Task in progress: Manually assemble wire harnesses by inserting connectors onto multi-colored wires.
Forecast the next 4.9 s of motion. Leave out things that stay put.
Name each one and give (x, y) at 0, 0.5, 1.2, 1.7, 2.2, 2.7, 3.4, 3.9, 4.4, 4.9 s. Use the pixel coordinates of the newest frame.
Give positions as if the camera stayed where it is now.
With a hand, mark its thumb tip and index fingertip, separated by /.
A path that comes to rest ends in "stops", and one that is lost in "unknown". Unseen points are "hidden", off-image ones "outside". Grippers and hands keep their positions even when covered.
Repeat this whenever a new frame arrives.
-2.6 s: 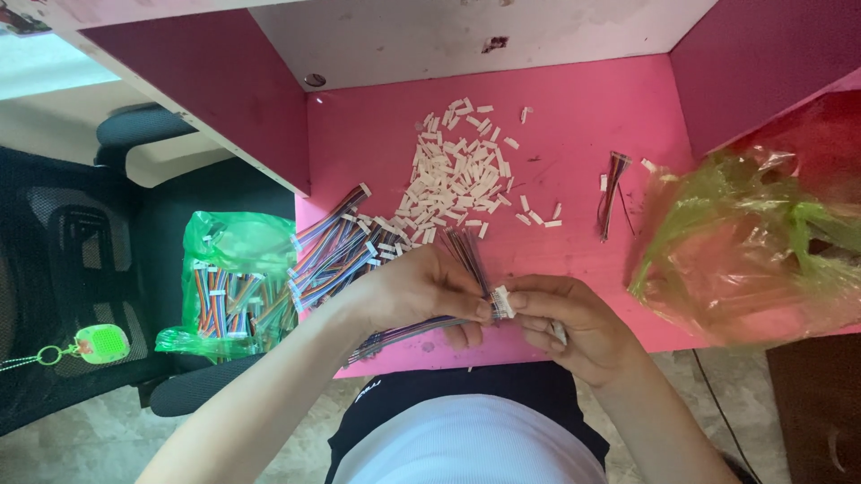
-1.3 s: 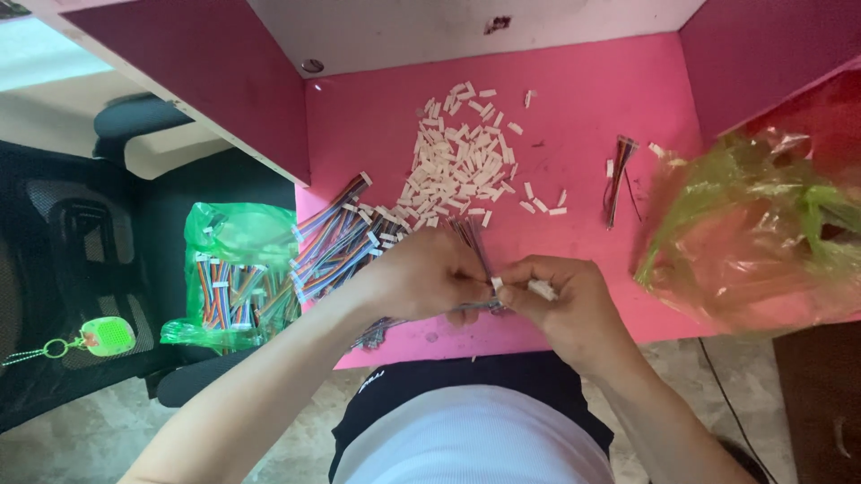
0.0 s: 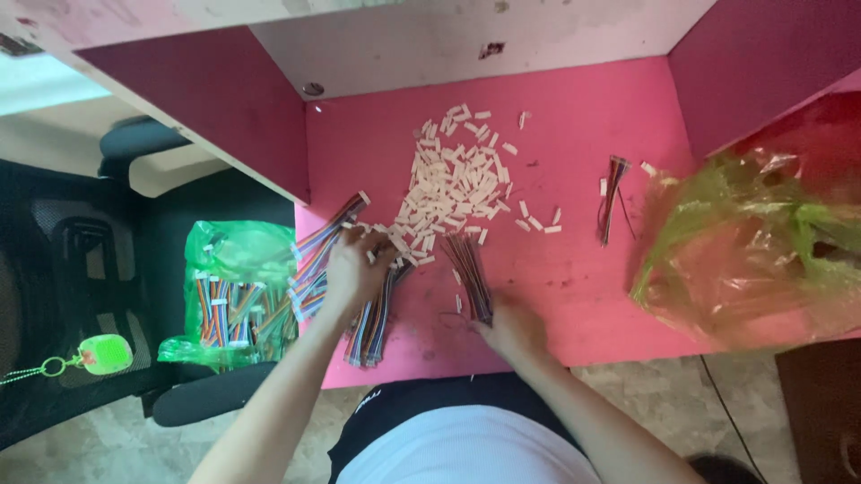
multi-colored ribbon wire: (467, 278) (463, 245) (423, 252) (401, 331) (426, 365) (411, 356) (415, 349) (399, 346) (392, 340) (390, 341)
white plastic connector: hidden hidden hidden hidden hidden hidden hidden (495, 285) (496, 306) (505, 311)
left hand: (390, 250)/(383, 237) (481, 289)/(491, 287) (448, 220)/(468, 222) (471, 254)/(482, 252) (494, 290)/(506, 297) (498, 293)/(506, 300) (494, 289)/(506, 298) (479, 303)/(489, 314) (478, 315)/(486, 328) (487, 318)/(493, 329)
right hand: (469, 324)/(487, 300) (497, 299)/(501, 308) (486, 318)/(488, 326) (500, 308)/(486, 316) (511, 262)/(501, 280) (509, 269)/(497, 273) (507, 267)/(487, 271) (510, 286)/(489, 264) (512, 300)/(493, 292) (512, 300)/(493, 289)

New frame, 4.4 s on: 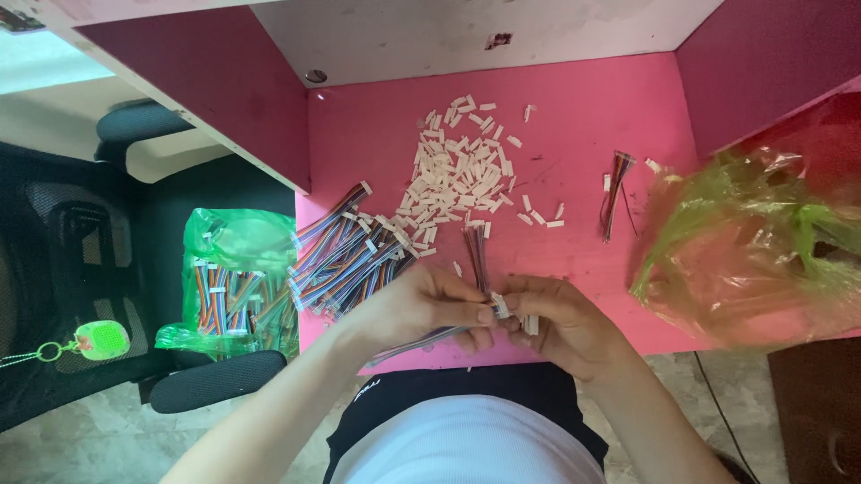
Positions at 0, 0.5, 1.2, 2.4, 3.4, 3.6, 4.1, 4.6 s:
multi-colored ribbon wire: (428, 339) (429, 338) (421, 324) (420, 321) (464, 287) (460, 286) (370, 288) hidden
multi-colored ribbon wire: (478, 262) (478, 262) (478, 262) (478, 262) (478, 262) (478, 262) (478, 262) (496, 276)
white plastic connector: (500, 305) (510, 310) (504, 304) (502, 300) (496, 285) (500, 283) hidden hidden
left hand: (485, 314)/(492, 327) (494, 317)/(499, 328) (483, 313)/(487, 323) (487, 310)/(486, 318) (486, 298)/(476, 308) (483, 295)/(470, 310) (384, 244)/(376, 241) (473, 310)/(471, 298)
right hand: (517, 300)/(497, 291) (517, 300)/(498, 288) (523, 303)/(502, 293) (515, 302)/(505, 292) (504, 299)/(501, 289) (512, 290)/(509, 278) (502, 291)/(512, 307) (486, 323)/(484, 319)

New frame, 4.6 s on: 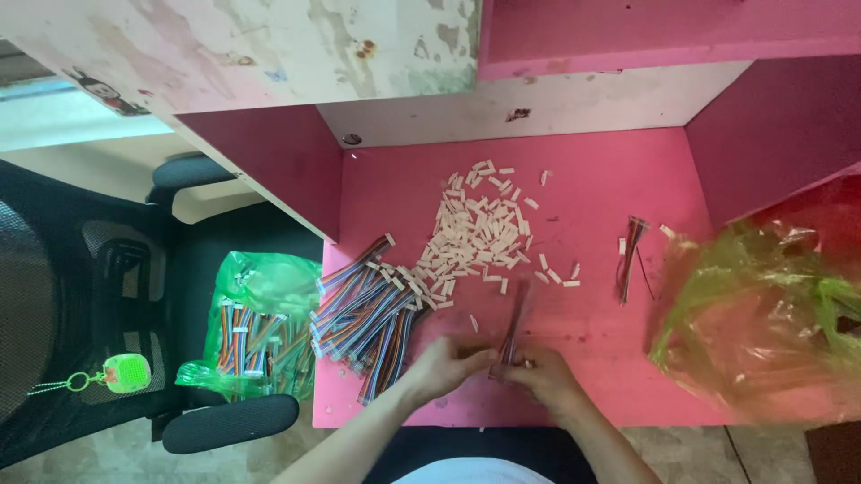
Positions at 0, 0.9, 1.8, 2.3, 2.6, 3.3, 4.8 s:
multi-colored ribbon wire: (515, 324) (503, 296) (524, 391) (513, 391) (505, 387) (486, 368) (493, 364)
white plastic connector: hidden hidden hidden hidden hidden (536, 326) (518, 341)
left hand: (488, 356)/(486, 344) (499, 303)/(511, 311) (514, 338)/(522, 341) (516, 336)/(525, 341) (513, 336)/(520, 344) (493, 320)/(500, 328) (502, 353)/(496, 363)
right hand: (499, 370)/(497, 366) (503, 356)/(503, 362) (534, 306)/(529, 335) (549, 303)/(570, 358) (542, 306)/(551, 363) (550, 323)/(512, 306) (532, 341)/(514, 335)

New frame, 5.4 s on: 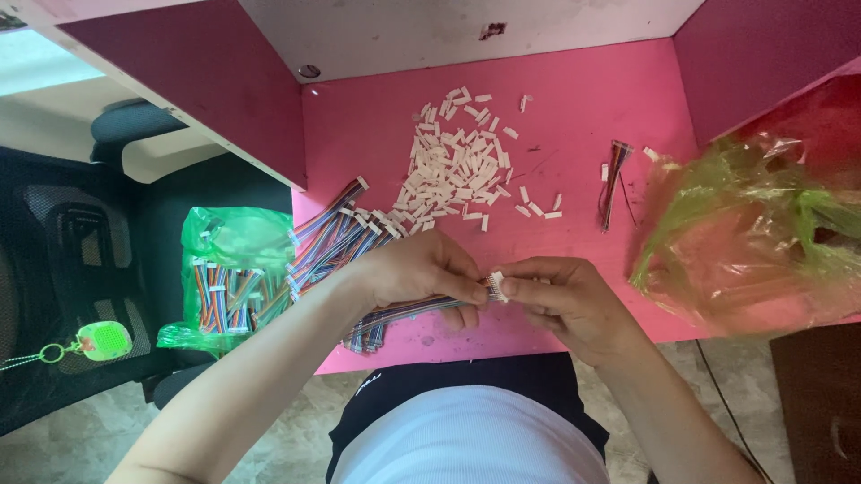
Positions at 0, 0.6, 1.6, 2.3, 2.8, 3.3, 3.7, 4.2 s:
multi-colored ribbon wire: (417, 308) (418, 316) (375, 295) hidden hidden hidden hidden hidden
multi-colored ribbon wire: (611, 184) (611, 184) (611, 184) (543, 229) (488, 202) (512, 194) (481, 199) (476, 227)
left hand: (482, 296)/(482, 306) (485, 303)/(480, 312) (422, 261)/(423, 258) (491, 235)/(503, 209) (491, 236)/(509, 241) (491, 258)/(513, 261) (500, 273)/(504, 269) (485, 239)/(500, 253)
right hand: (510, 286)/(497, 278) (503, 295)/(496, 286) (519, 251)/(516, 254) (584, 259)/(591, 255) (506, 274)/(495, 289) (505, 282)/(495, 284) (499, 287)/(500, 297) (496, 309)/(499, 315)

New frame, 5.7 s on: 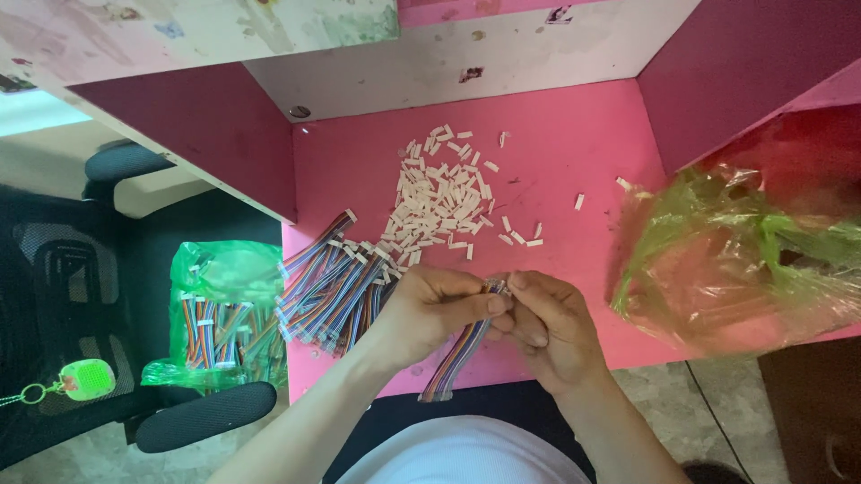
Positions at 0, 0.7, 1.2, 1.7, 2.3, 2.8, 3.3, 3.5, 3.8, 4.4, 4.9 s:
multi-colored ribbon wire: (461, 344) (450, 359) (444, 341) (431, 353) (427, 348) (412, 348) (411, 342) (412, 342) (412, 340) (410, 338) (429, 340)
white plastic connector: hidden hidden hidden (493, 303) (488, 310) (493, 325) (492, 323) (492, 323) (488, 321) stops
left hand: (501, 306)/(504, 318) (486, 309)/(494, 320) (483, 295)/(495, 302) (476, 320)/(485, 327) (477, 318)/(487, 328) (472, 335)/(474, 345) (471, 332)/(473, 342) (472, 334)/(471, 344) (472, 329)/(472, 340) (472, 336)/(471, 341) (470, 327)/(471, 339)
right hand: (525, 276)/(500, 290) (497, 287)/(480, 296) (528, 279)/(501, 304) (507, 309)/(489, 276) (508, 309)/(502, 302) (510, 327)/(489, 313) (507, 322)/(489, 314) (507, 320)/(489, 314) (504, 319)/(486, 312) (491, 325)/(486, 316) (491, 327)/(486, 317)

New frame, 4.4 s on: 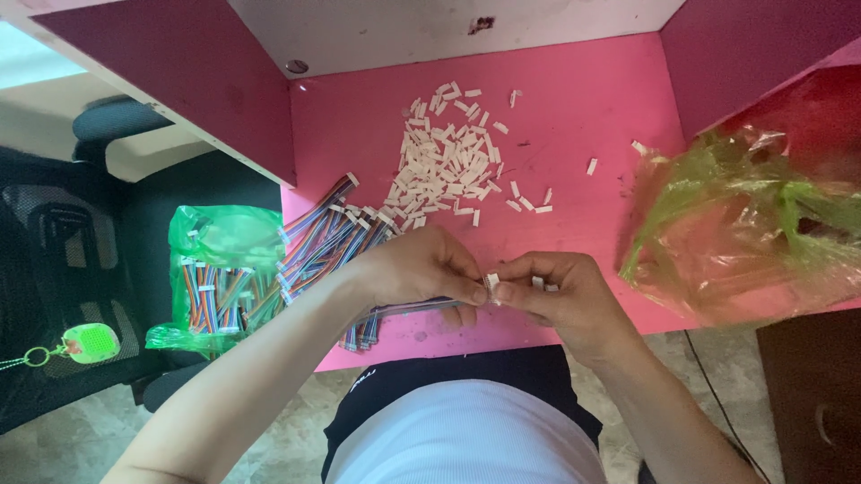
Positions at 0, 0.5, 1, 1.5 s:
multi-colored ribbon wire: (417, 305) (436, 307) (456, 278) (456, 275)
white plastic connector: (494, 285) (493, 290) (503, 276) (497, 267)
left hand: (483, 303)/(481, 308) (481, 294)/(482, 307) (493, 282)/(488, 295) (482, 278)/(472, 290)
right hand: (502, 293)/(496, 283) (501, 295)/(495, 285) (512, 278)/(506, 270) (508, 270)/(502, 263)

